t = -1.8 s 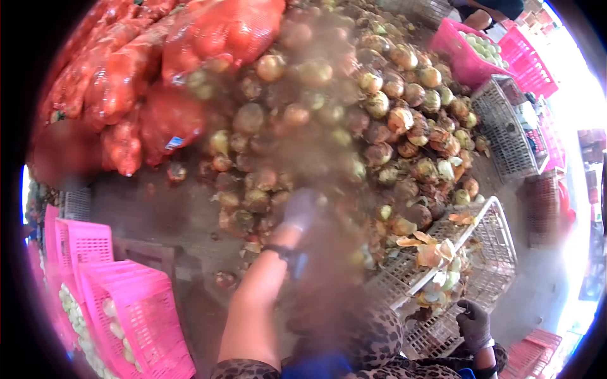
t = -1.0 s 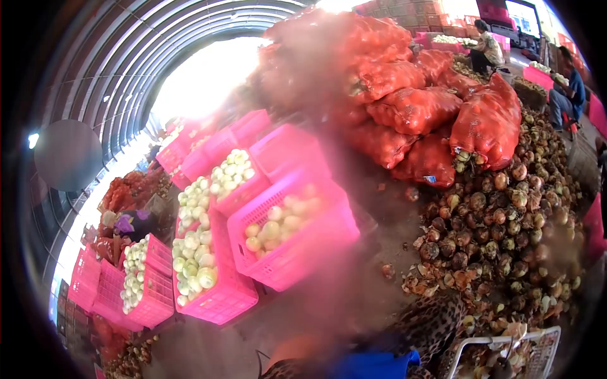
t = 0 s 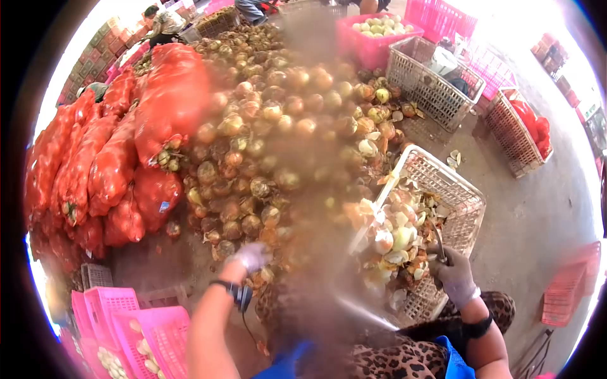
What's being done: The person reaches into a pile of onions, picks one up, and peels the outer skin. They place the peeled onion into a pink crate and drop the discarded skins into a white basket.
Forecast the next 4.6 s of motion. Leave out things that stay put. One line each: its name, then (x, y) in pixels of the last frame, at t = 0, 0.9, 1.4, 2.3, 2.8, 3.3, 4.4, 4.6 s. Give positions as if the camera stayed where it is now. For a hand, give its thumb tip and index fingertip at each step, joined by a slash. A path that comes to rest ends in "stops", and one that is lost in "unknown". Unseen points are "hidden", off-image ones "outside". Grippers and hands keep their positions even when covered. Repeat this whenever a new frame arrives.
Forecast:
small paring knife: (440, 246) (441, 244) (441, 211) (411, 270) hidden hidden hidden hidden
reddish-brown onion: hidden (346, 156) (441, 250) (408, 228) (405, 242) (347, 327) (339, 308) (331, 321)
left hand: (270, 257)/(265, 248) (343, 144)/(353, 152) (441, 314)/(430, 193) (420, 257)/(406, 203) (418, 272)/(412, 220) (295, 298)/(353, 305) (315, 279)/(342, 287) (297, 296)/(343, 308)
right hand: (432, 265)/(429, 254) (436, 257)/(433, 243) (414, 253)/(407, 234) (410, 282)/(401, 269) (429, 270)/(431, 270) (392, 288)/(396, 275) (361, 287)/(381, 242) (364, 291)/(376, 257)

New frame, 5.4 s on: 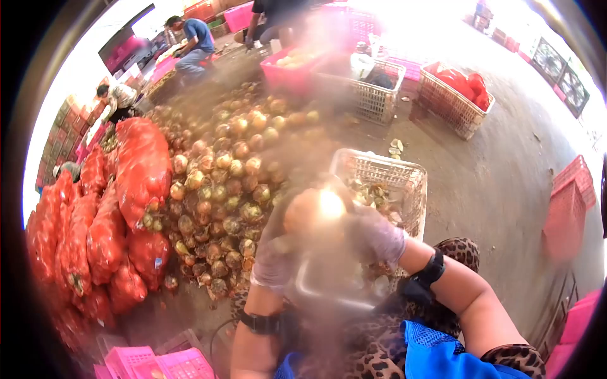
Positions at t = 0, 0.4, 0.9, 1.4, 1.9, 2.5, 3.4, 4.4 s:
small paring knife: hidden hidden (325, 223) hidden hidden (326, 218) (375, 202) (385, 206)
reddish-brown onion: (313, 210) (329, 192) (329, 203) (334, 219) (328, 196) (305, 190) (357, 200) (366, 205)
left hand: (293, 242)/(302, 188) (323, 198)/(326, 177) (341, 216)/(324, 186) (338, 234)/(330, 195) (315, 193)/(324, 189) (279, 191)/(308, 182) (362, 218)/(336, 186) (337, 205)/(331, 195)
right hand: (337, 232)/(330, 216) (353, 219)/(351, 180) (355, 231)/(353, 186) (376, 227)/(372, 215) (352, 232)/(350, 224) (347, 232)/(347, 198) (362, 204)/(357, 199) (377, 223)/(377, 196)

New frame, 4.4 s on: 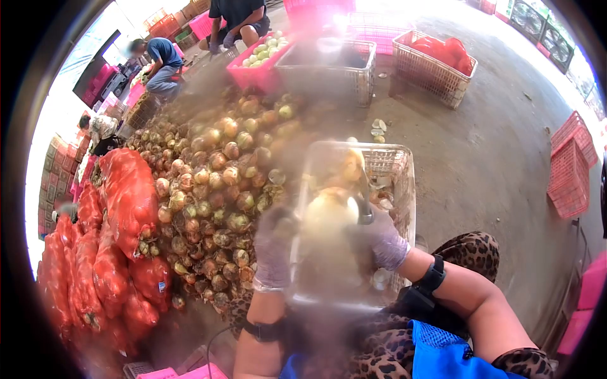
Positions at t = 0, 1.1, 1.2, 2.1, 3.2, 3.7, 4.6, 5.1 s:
small paring knife: (355, 208) hidden hidden (331, 212) hidden hidden (305, 251) hidden
reddish-brown onion: (330, 212) (153, 323) (152, 369) hidden hidden hidden hidden hidden
brown onion: hidden hidden hidden hidden (230, 218) (274, 227) (251, 232) (257, 239)
left hand: (293, 219)/(291, 206) (155, 337)/(148, 307) (147, 378)/(137, 356) (242, 255)/(238, 253) (212, 224)/(235, 200) (311, 253)/(277, 199) (230, 247)/(254, 207) (220, 240)/(258, 215)
right hand: (345, 232)/(346, 197) (365, 225)/(361, 215) (357, 243)/(350, 232) (336, 229)/(331, 219) (265, 238)/(258, 224) (308, 234)/(297, 218) (305, 262)/(307, 260) (309, 249)/(308, 238)

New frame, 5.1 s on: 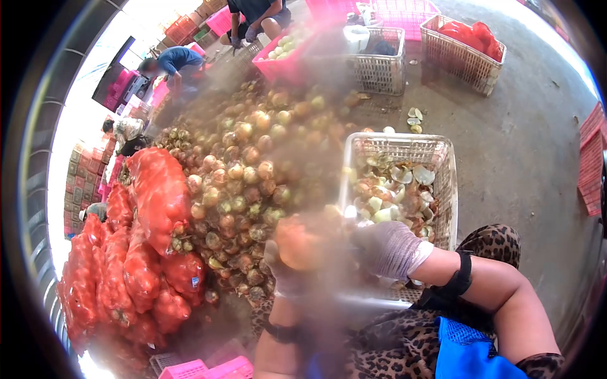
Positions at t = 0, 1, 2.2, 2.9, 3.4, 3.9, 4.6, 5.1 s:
brown onion: (303, 242) (310, 251) (347, 240) (332, 231) (334, 238) (317, 233) (298, 204) (300, 203)
left hand: (264, 245)/(303, 215) (274, 261)/(320, 230) (346, 257)/(339, 222) (336, 238)/(328, 210) (347, 249)/(336, 219) (334, 255)/(315, 210) (274, 223)/(317, 192) (324, 222)/(316, 200)
right hand: (356, 250)/(354, 238) (362, 252)/(362, 235) (381, 237)/(379, 219) (365, 249)/(362, 211) (372, 252)/(369, 209) (391, 220)/(390, 210) (346, 263)/(344, 247) (341, 246)/(343, 229)

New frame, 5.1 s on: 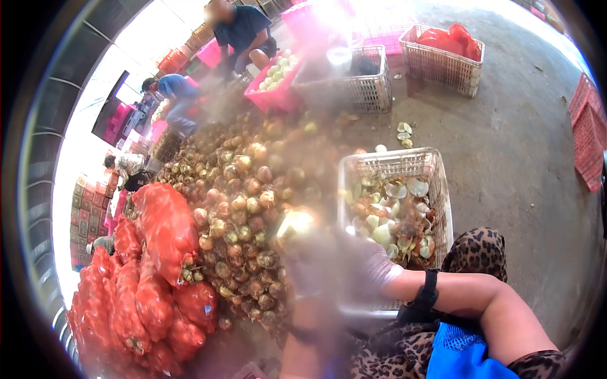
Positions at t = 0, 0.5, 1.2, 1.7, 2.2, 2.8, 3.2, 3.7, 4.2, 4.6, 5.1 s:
small paring knife: hidden (358, 195) (379, 187) hidden hidden hidden (374, 193) (383, 184) (393, 175) (400, 167) (393, 193)
brown onion: (298, 228) (311, 229) (323, 247) (328, 251) (345, 245) (334, 249) (328, 255) (335, 243) (329, 252) (301, 250) outside
left hand: (322, 244)/(312, 224) (336, 237)/(317, 216) (299, 249)/(324, 227) (343, 265)/(318, 226) (323, 246)/(331, 227) (337, 248)/(332, 229) (342, 271)/(322, 224) (352, 258)/(319, 220) (332, 263)/(319, 228) (268, 250)/(306, 228) outside
right hand: (336, 263)/(337, 248) (346, 228)/(347, 213) (362, 208)/(364, 204) (355, 256)/(337, 228) (371, 234)/(367, 230) (358, 237)/(354, 240) (369, 237)/(356, 231) (352, 255)/(343, 226) (356, 249)/(346, 227) (387, 199)/(378, 196) (394, 220)/(390, 217)

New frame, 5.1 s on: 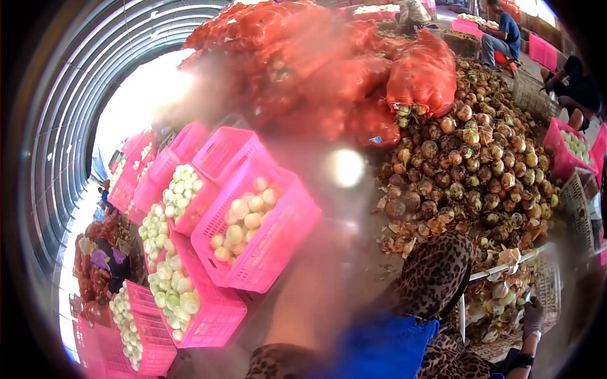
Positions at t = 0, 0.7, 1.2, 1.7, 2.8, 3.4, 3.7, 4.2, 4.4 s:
small paring knife: (569, 299) (549, 299) (551, 299) (558, 290) (556, 281) hidden hidden hidden hidden
orange-skinned onion: hidden hidden hidden hidden (513, 220) (555, 260) (562, 251) (563, 251) (553, 253)
pale onion scrap: hidden hidden (529, 229) (526, 211) (534, 230) hidden hidden hidden hidden
left hand: (347, 159)/(354, 156) (509, 205)/(506, 200) (531, 240)/(532, 238) (514, 220)/(511, 214) (521, 224)/(520, 223) (546, 285)/(555, 249) (562, 249)/(562, 247) (564, 259)/(563, 238) (556, 242)/(556, 246)
right hand: (529, 304)/(529, 300) (545, 300)/(547, 291) (546, 301)/(549, 296) (553, 298)/(557, 287) (550, 283)/(551, 275) (540, 280)/(541, 267) (542, 287)/(544, 282) (527, 284)/(529, 277) (530, 285)/(529, 277)

